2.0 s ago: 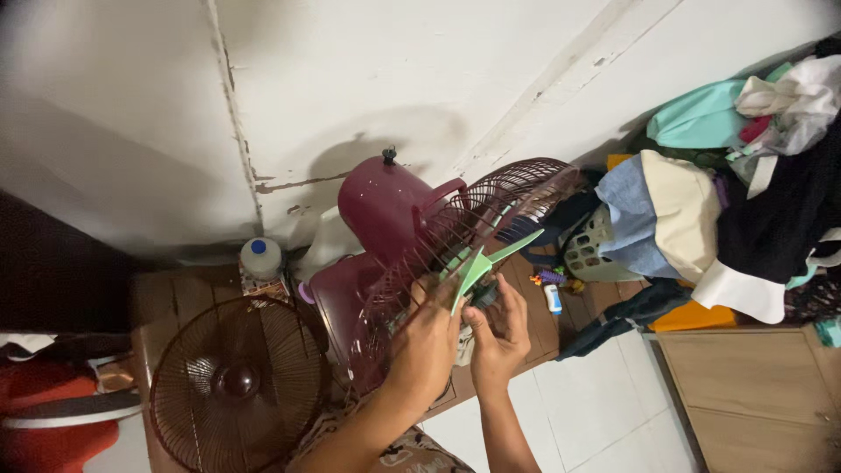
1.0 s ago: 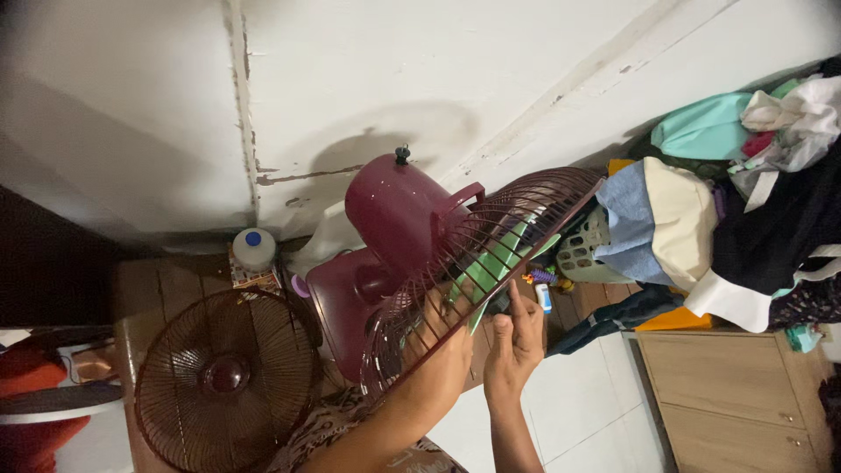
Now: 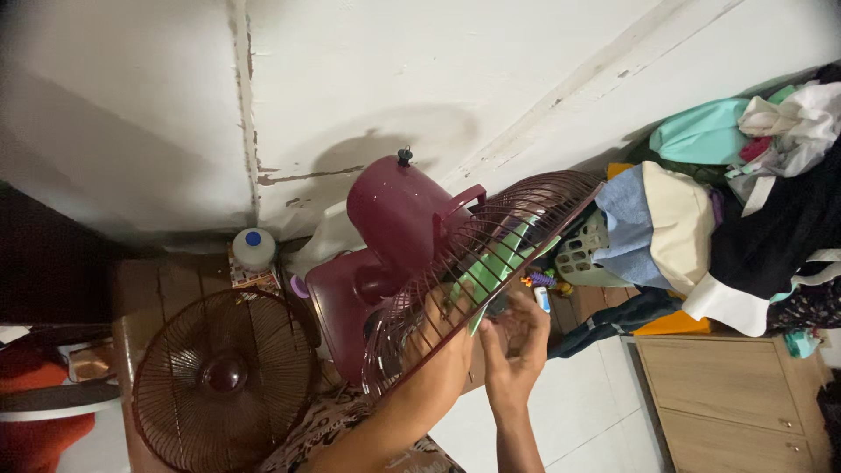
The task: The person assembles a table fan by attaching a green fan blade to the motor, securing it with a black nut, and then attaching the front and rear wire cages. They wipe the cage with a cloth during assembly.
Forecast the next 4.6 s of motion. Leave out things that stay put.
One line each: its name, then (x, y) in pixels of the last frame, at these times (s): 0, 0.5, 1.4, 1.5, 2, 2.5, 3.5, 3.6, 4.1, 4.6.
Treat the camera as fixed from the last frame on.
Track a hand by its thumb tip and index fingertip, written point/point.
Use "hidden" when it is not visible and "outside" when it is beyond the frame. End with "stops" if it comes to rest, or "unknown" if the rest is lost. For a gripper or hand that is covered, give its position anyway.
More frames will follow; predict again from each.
black blade nut: (495, 304) (494, 301) (491, 301) (490, 303) (490, 298) (483, 296) stops
green fan blade: (488, 273) (484, 272) (483, 276) (482, 278) (481, 275) (474, 275) (470, 270) stops
left hand: (468, 326)/(466, 298) (469, 328)/(468, 301) (471, 324)/(471, 296) (472, 322)/(470, 297) (471, 313)/(468, 292) (465, 311)/(454, 291) (456, 300)/(447, 267) stops
right hand: (490, 321)/(518, 300) (497, 312)/(512, 296) (487, 309)/(503, 293) (482, 309)/(504, 291) (491, 301)/(495, 295) (491, 299)/(493, 292) (483, 292)/(486, 290) (481, 292)/(485, 291) (476, 297)/(495, 261) (489, 294)/(489, 289)

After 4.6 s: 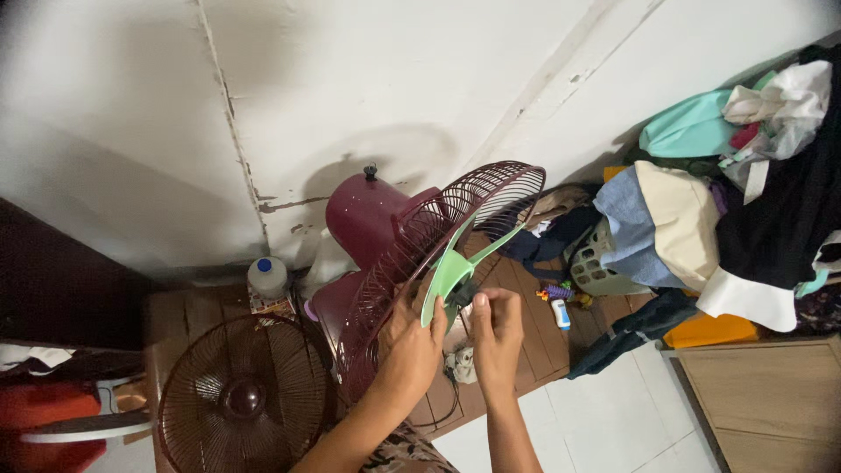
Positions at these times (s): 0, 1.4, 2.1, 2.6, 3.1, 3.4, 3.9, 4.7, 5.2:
black blade nut: (463, 293) (471, 287) (482, 293) (516, 334) stops
green fan blade: (453, 272) (457, 268) (463, 270) (475, 288) (481, 299) (492, 310) (475, 306) (485, 300) (506, 331)
left hand: (441, 300)/(429, 268) (442, 296)/(433, 265) (445, 299)/(436, 273) (423, 303)/(405, 269) (415, 300)/(404, 280) (405, 302)/(393, 276) (388, 296)/(379, 270) (393, 304)/(378, 280) (404, 322)/(389, 296)
right hand: (478, 295)/(481, 291) (466, 291)/(472, 286) (464, 293)/(472, 288) (486, 300)/(486, 290) (482, 308)/(478, 304) (480, 316)/(477, 315) (469, 308)/(468, 308) (465, 307)/(463, 309) (504, 275)/(500, 272)

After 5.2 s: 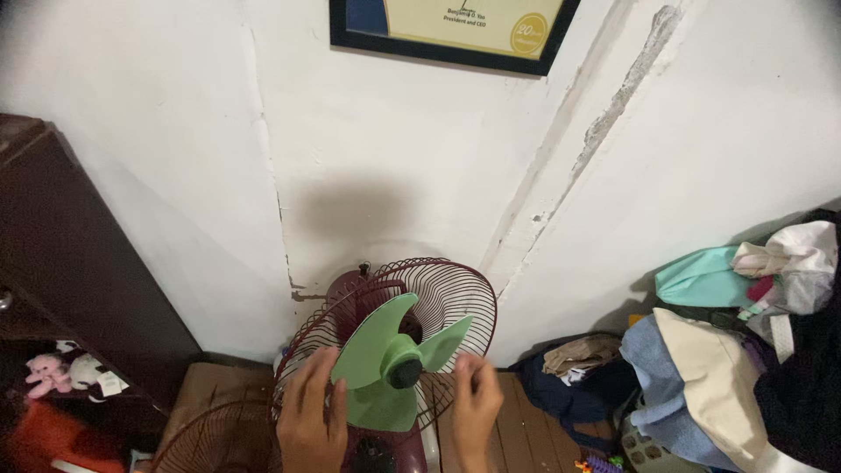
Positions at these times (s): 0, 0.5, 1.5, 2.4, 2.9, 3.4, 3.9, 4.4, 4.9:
left hand: (340, 377)/(331, 350) (315, 354)/(315, 313) (300, 358)/(309, 313) (388, 295)/(392, 274) (382, 298)/(391, 273) stops
right hand: (461, 360)/(462, 359) (434, 266)/(436, 258) (452, 277)/(454, 263) (445, 272)/(444, 277) (447, 270)/(444, 272) (459, 277)/(452, 282) (440, 262)/(440, 267) (438, 261)/(433, 269) (453, 262)/(460, 271)

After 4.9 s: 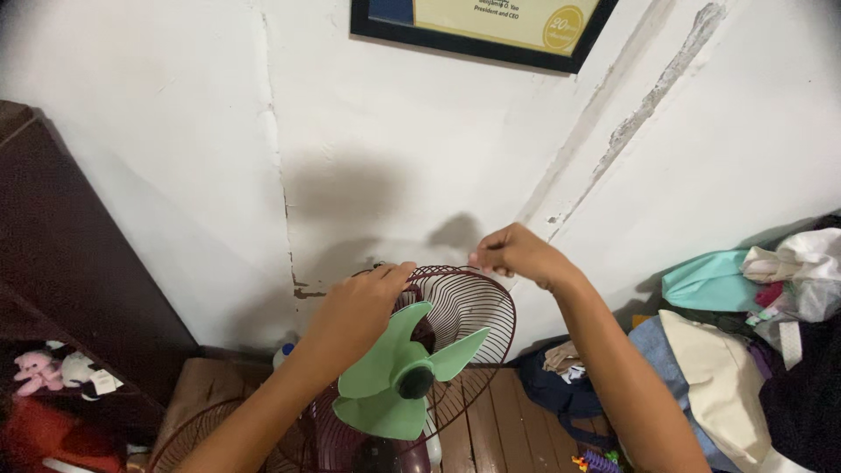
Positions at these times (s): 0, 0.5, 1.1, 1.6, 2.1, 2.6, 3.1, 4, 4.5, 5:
left hand: (397, 287)/(407, 263) (400, 289)/(408, 264) (395, 290)/(407, 265) (397, 290)/(405, 266) (390, 288)/(407, 262) (387, 287)/(403, 259) (381, 286)/(398, 258) (380, 292)/(400, 259) (368, 298)/(396, 260) (387, 294)/(395, 266)
right hand: (469, 256)/(476, 266) (445, 253)/(454, 261) (468, 256)/(466, 260) (467, 262)/(457, 264) (471, 262)/(466, 274) (470, 253)/(466, 266) (460, 259)/(462, 264) (467, 251)/(462, 263) (461, 274)/(462, 272) (465, 269)/(454, 263)

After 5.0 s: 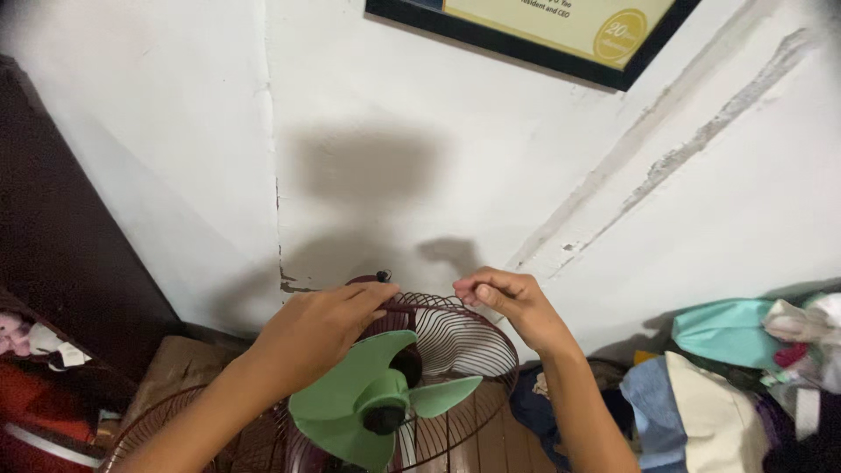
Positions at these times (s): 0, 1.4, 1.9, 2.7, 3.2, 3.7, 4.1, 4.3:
maroon front wire cage: (164, 423) (164, 423) (164, 423) (164, 423) (164, 423) (228, 457) (242, 430) (219, 439)
left hand: (379, 319)/(392, 287) (198, 356)/(251, 307) (228, 427)/(245, 388) outside/(132, 444) outside outside outside outside
right hand: (471, 296)/(459, 287) (557, 378)/(567, 364) (428, 470)/(424, 463) outside outside outside outside outside

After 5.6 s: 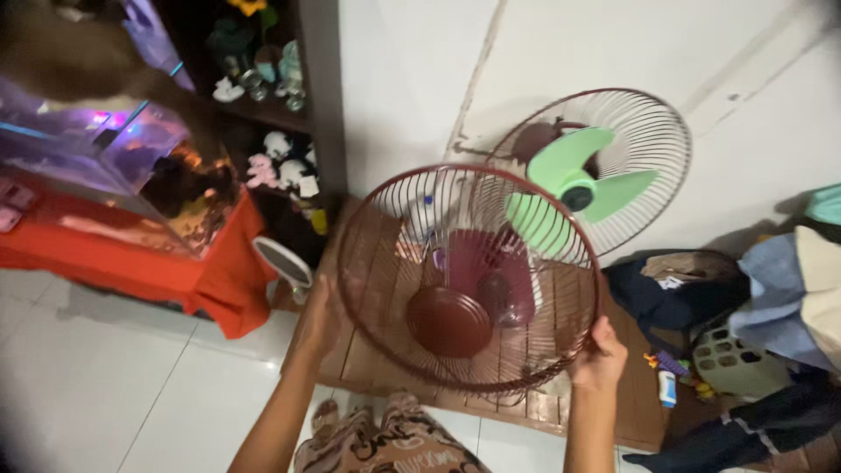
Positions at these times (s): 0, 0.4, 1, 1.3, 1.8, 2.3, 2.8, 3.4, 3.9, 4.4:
maroon front wire cage: (463, 289) (458, 332) (480, 354) (488, 352) (495, 358) (499, 360) (510, 364) (503, 352) (511, 354) (504, 376)
left hand: (321, 278)/(349, 276) (336, 298)/(358, 310) (370, 305)/(391, 301) (381, 291)/(401, 308) (423, 278)/(410, 293) (436, 293)/(424, 300) (466, 322)/(450, 326) (465, 335)/(451, 332) (471, 376)/(479, 366) (463, 383)/(461, 380)
right hand: (606, 322)/(589, 325) (592, 359)/(571, 358) (617, 402)/(596, 377) (626, 406)/(599, 381) (625, 416)/(598, 385) (622, 412)/(604, 386) (621, 398)/(615, 382) (511, 344)/(525, 341) (492, 368)/(504, 359) (578, 404)/(576, 402)

